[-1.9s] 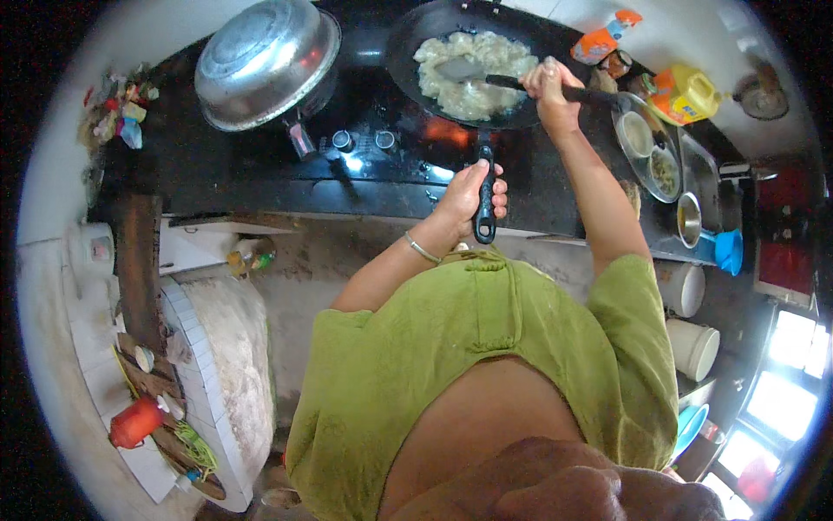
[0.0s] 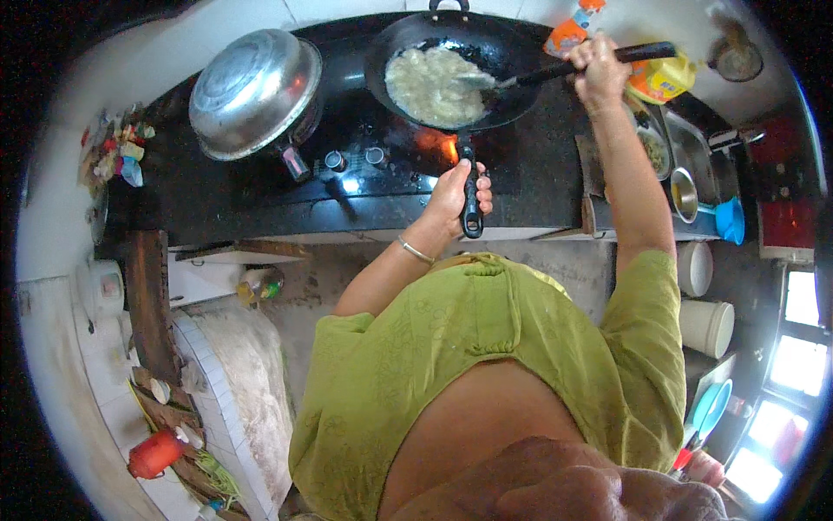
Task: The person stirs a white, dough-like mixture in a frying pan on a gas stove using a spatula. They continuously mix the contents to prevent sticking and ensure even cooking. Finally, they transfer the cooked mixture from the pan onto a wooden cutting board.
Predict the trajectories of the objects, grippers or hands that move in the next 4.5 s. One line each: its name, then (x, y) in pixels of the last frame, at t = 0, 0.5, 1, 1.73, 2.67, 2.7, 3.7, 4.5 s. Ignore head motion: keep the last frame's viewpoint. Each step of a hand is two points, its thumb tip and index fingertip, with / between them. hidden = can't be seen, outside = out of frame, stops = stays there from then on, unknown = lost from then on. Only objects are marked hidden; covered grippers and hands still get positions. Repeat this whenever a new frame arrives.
black-handled spatula: (562, 69) (534, 92) (551, 69) (566, 62) (521, 83) (525, 90) (539, 82) (540, 57)
right hand: (598, 31)/(594, 43) (567, 63)/(562, 83) outside/(568, 17) (590, 6)/(588, 31) (535, 89)/(524, 91) (536, 99)/(525, 99) (559, 99)/(553, 94) (563, 53)/(552, 53)

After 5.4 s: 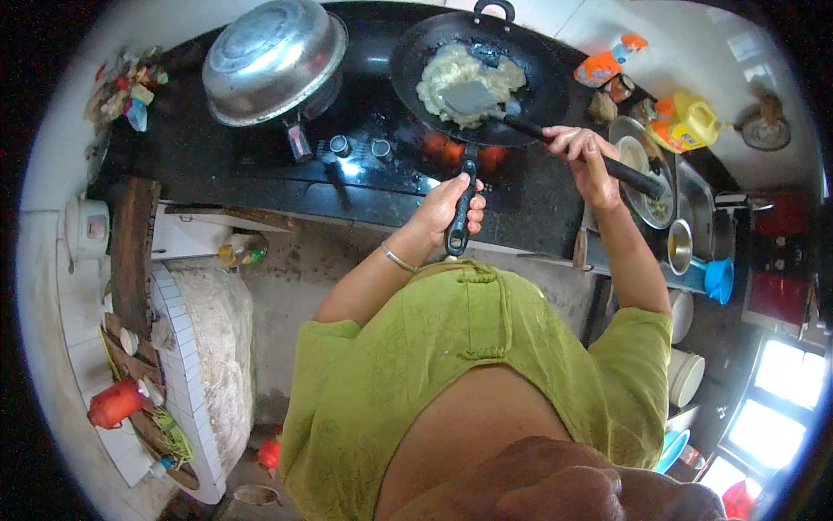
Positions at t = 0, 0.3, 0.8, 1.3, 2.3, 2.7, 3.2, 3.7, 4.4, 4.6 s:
black-handled spatula: (544, 134) (543, 142) (547, 103) (569, 91) (541, 125) (579, 80) (574, 125) (603, 101) (547, 106) (556, 94)
left hand: (467, 175)/(477, 188) (469, 178)/(479, 191) (471, 176)/(482, 188) (477, 175)/(487, 186) (486, 181)/(495, 192) (465, 179)/(476, 191) (432, 171)/(444, 186) stops
right hand: (582, 142)/(570, 155) (552, 137)/(544, 150) (565, 88)/(556, 108) (574, 65)/(569, 85) (545, 114)/(539, 128) (583, 66)/(577, 84) (581, 111)/(577, 126) (591, 101)/(606, 110) (552, 134)/(571, 134) (556, 97)/(552, 106)

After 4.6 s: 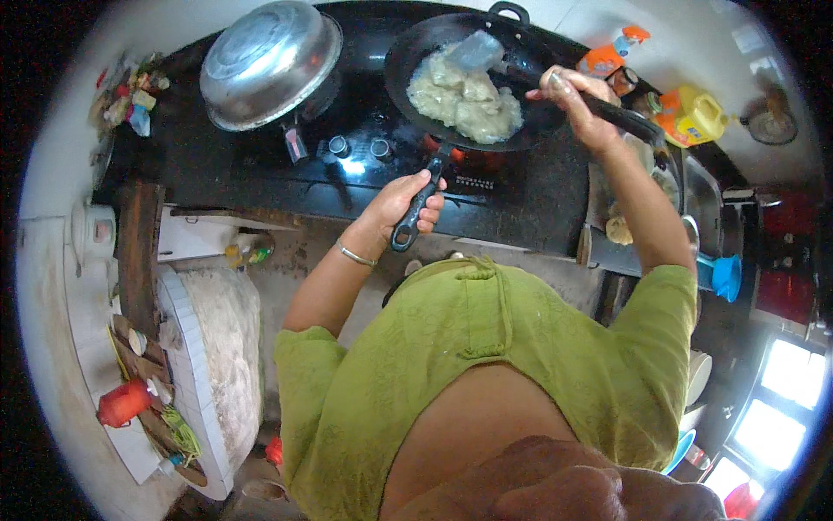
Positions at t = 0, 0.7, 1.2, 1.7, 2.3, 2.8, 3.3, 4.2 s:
black-handled spatula: (552, 89) (572, 83) (556, 100) (537, 108) (522, 91) (553, 74) (531, 129) (582, 103)
left hand: (428, 170)/(442, 184) (428, 172)/(442, 185) (431, 171)/(445, 183) (442, 176)/(455, 190) (457, 178)/(467, 193) (458, 176)/(470, 188) (473, 183)/(485, 195) (467, 181)/(480, 194)
right hand: (551, 92)/(548, 102) (571, 68)/(570, 91) (554, 76)/(554, 93) (529, 101)/(528, 112) (517, 76)/(517, 93) (547, 51)/(551, 71) (529, 118)/(527, 130) (578, 89)/(575, 107)

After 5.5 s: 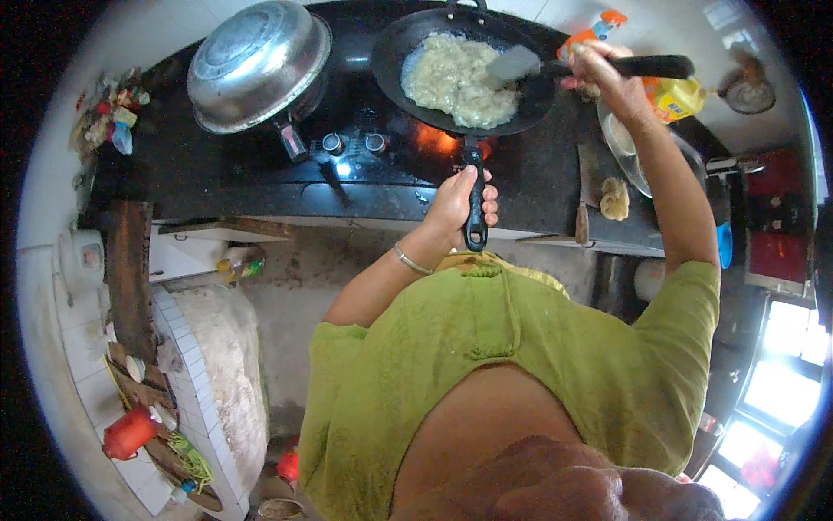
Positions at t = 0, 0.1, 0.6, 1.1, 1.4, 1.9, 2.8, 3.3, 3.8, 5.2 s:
black-handled spatula: (586, 66) (579, 53) (543, 71) (523, 92) (547, 57) (537, 85) (554, 55) (552, 103) (531, 112) (526, 85)
right hand: (575, 50)/(573, 67) (570, 37)/(568, 54) (532, 53)/(538, 71) (510, 81)/(513, 91) (540, 36)/(544, 57) (535, 74)/(534, 87) (554, 39)/(559, 57) (563, 80)/(563, 98) (533, 103)/(530, 116) (521, 77)/(522, 87)

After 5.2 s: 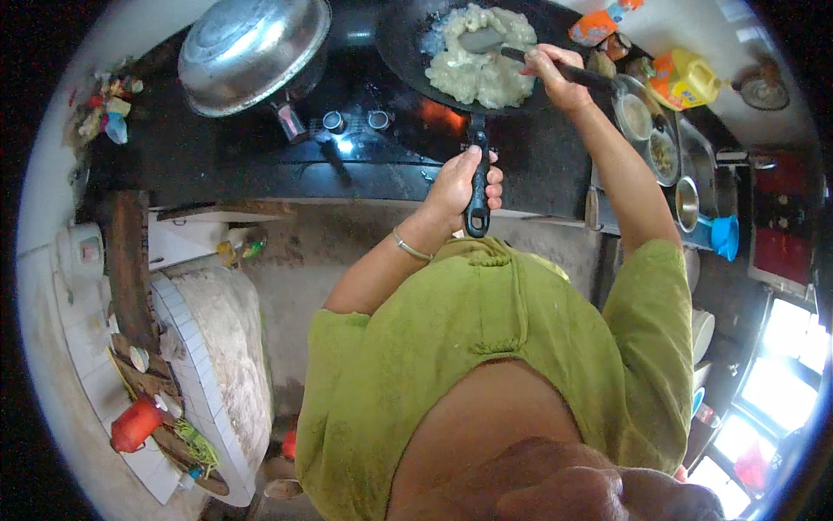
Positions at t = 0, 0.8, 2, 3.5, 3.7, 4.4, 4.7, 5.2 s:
black-handled spatula: (536, 61) (562, 39) (531, 68) (594, 61) (584, 77) (580, 57) (568, 69) (543, 65)
right hand: (531, 52)/(531, 63) (548, 26)/(551, 41) (519, 68)/(524, 74) (605, 42)/(606, 56) (588, 62)/(586, 78) (586, 43)/(588, 57) (577, 48)/(576, 64) (540, 53)/(543, 72)

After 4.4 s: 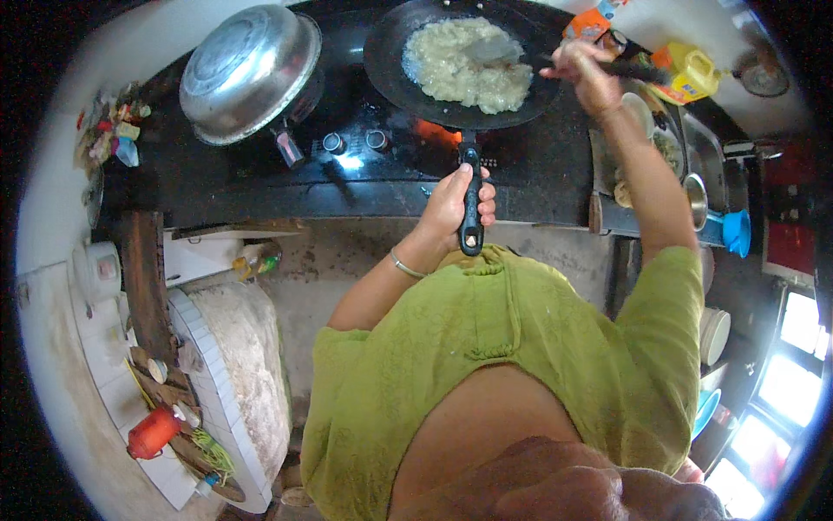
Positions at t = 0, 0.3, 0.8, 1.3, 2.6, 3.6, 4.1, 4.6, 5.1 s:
black-handled spatula: (565, 63) (552, 76) (528, 74) (574, 91) (576, 89) (548, 27) (546, 70) (573, 83) (566, 70)
right hand: (570, 47)/(573, 61) (559, 53)/(560, 70) (524, 62)/(529, 81) (577, 73)/(581, 92) (577, 65)/(581, 85) (546, 4)/(553, 24) (550, 47)/(556, 64) (582, 54)/(589, 78) (566, 45)/(567, 67)

